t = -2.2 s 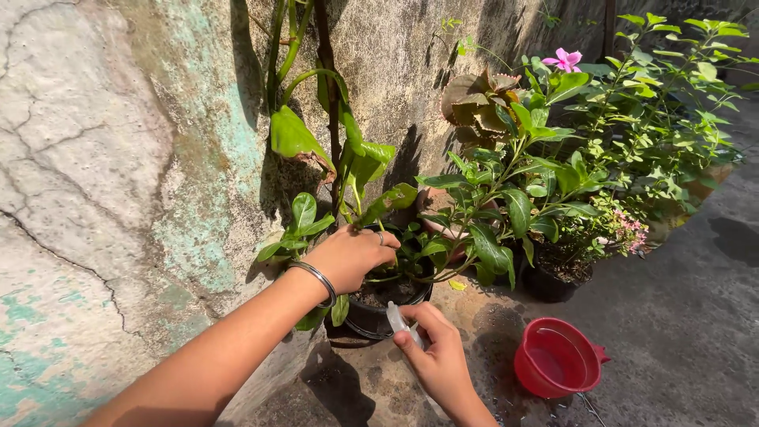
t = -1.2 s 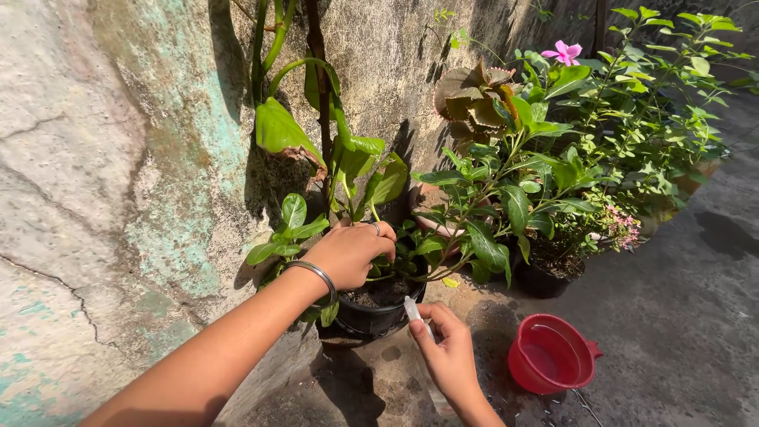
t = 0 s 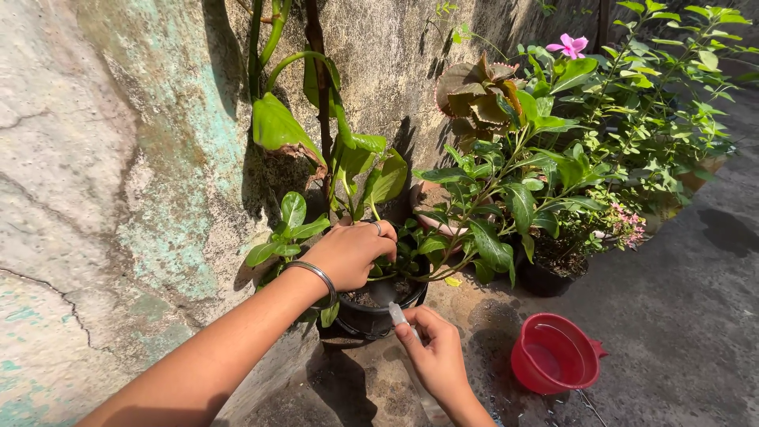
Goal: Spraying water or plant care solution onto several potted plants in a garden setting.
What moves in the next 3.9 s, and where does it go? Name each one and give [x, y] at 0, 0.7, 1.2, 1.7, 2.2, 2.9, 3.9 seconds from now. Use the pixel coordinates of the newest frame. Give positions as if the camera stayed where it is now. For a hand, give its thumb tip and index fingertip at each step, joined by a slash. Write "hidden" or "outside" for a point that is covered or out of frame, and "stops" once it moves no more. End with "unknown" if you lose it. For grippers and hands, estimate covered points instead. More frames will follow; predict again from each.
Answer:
clear spray bottle: [416, 362] [447, 356] [462, 351] [524, 378] [531, 355] [470, 346] [439, 344]
leafy plant with pink flower: [510, 168] [510, 168] [510, 168] [510, 168] [487, 143] [384, 132] [383, 137]
left hand: [366, 262]/[385, 261] [368, 264]/[391, 265] [396, 295]/[424, 255] [543, 345]/[546, 331] [457, 260]/[450, 247] [414, 265]/[414, 244] [412, 264]/[412, 240]
right hand: [395, 324]/[400, 326] [447, 307]/[428, 317] [469, 298]/[447, 312] [540, 300]/[529, 306] [554, 298]/[522, 304] [480, 285]/[446, 297] [428, 303]/[424, 304]

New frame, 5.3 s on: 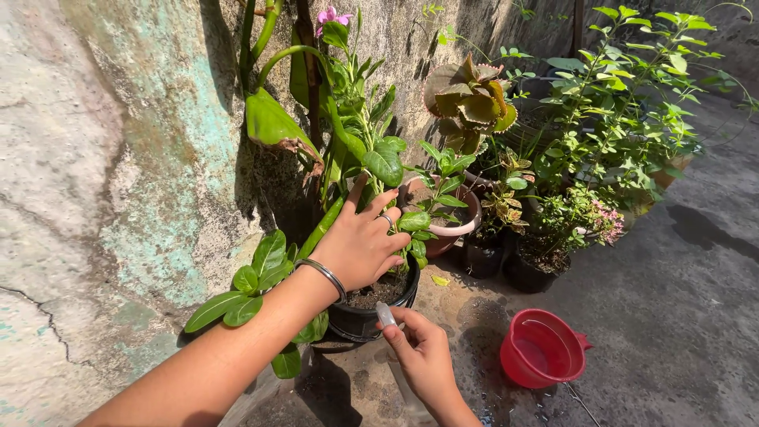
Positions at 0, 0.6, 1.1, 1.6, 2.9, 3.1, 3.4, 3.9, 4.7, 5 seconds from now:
clear spray bottle: [401, 361] [429, 351] [432, 348] [432, 345] [420, 358] [427, 357] [437, 352] [445, 345] [512, 328] [508, 325]
leafy plant with pink flower: [363, 135] [361, 134] [360, 136] [360, 135] [355, 139] [356, 140] [361, 138] [368, 129] [454, 109] [431, 119]
left hand: [399, 263]/[397, 242] [398, 264]/[394, 241] [400, 264]/[392, 243] [399, 264]/[393, 244] [397, 268]/[392, 245] [398, 268]/[393, 244] [400, 268]/[396, 245] [407, 262]/[406, 237] [449, 237]/[469, 221] [437, 242]/[428, 221]
right hand: [383, 327]/[381, 319] [441, 299]/[417, 302] [444, 290]/[421, 297] [440, 294]/[422, 306] [419, 308]/[401, 309] [433, 305]/[414, 314] [444, 300]/[427, 307] [456, 291]/[433, 295] [536, 265]/[501, 271] [524, 262]/[488, 270]

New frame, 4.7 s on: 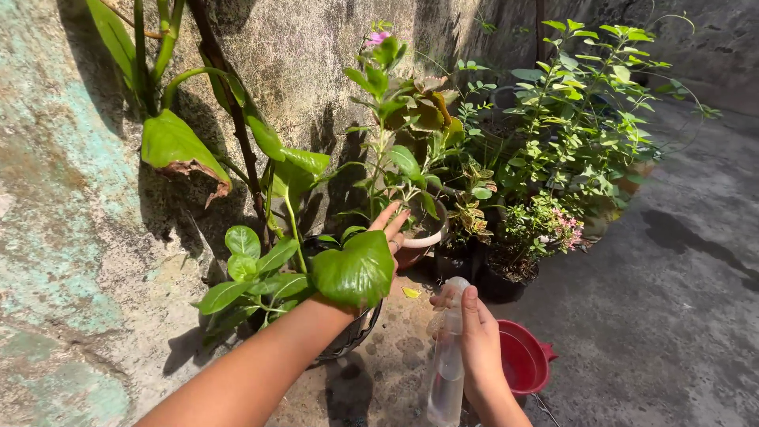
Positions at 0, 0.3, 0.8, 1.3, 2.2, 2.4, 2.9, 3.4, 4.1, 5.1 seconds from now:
clear spray bottle: [448, 353] [446, 350] [431, 326] [425, 320] [418, 318] [416, 311] [411, 311] stops
leafy plant with pink flower: [385, 136] [350, 149] [331, 152] [326, 154] [317, 149] [312, 151] stops
left hand: [393, 260]/[415, 244] [376, 266]/[370, 245] [366, 270]/[358, 258] [368, 275]/[365, 258] [360, 276]/[352, 257] stops
right hand: [471, 289]/[442, 295] [460, 285]/[431, 293] [437, 267]/[407, 280] [433, 267]/[409, 283] [417, 269]/[399, 284] [420, 264]/[401, 271] [416, 259]/[392, 272] [406, 262]/[392, 275] [407, 262]/[391, 276] [402, 266]/[389, 282]

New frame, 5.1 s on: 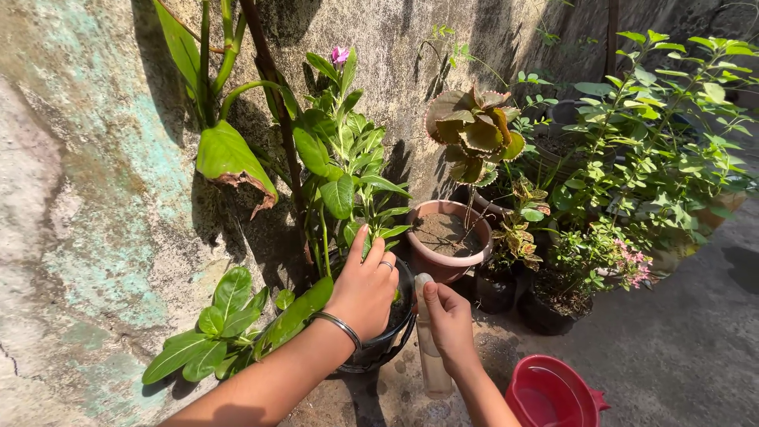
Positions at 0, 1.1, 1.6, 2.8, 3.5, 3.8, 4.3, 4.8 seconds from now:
clear spray bottle: [432, 337] [439, 322] [436, 297] [468, 282] [447, 282] [444, 284] [436, 282] [450, 272]
leafy plant with pink flower: [346, 161] [342, 163] [335, 166] [331, 170] stops
right hand: [429, 284]/[414, 298] [444, 262]/[423, 282] [436, 239]/[413, 257] [466, 222]/[445, 249] [442, 228]/[425, 251] [434, 231]/[418, 253] [423, 231]/[405, 251] [437, 220]/[419, 242]

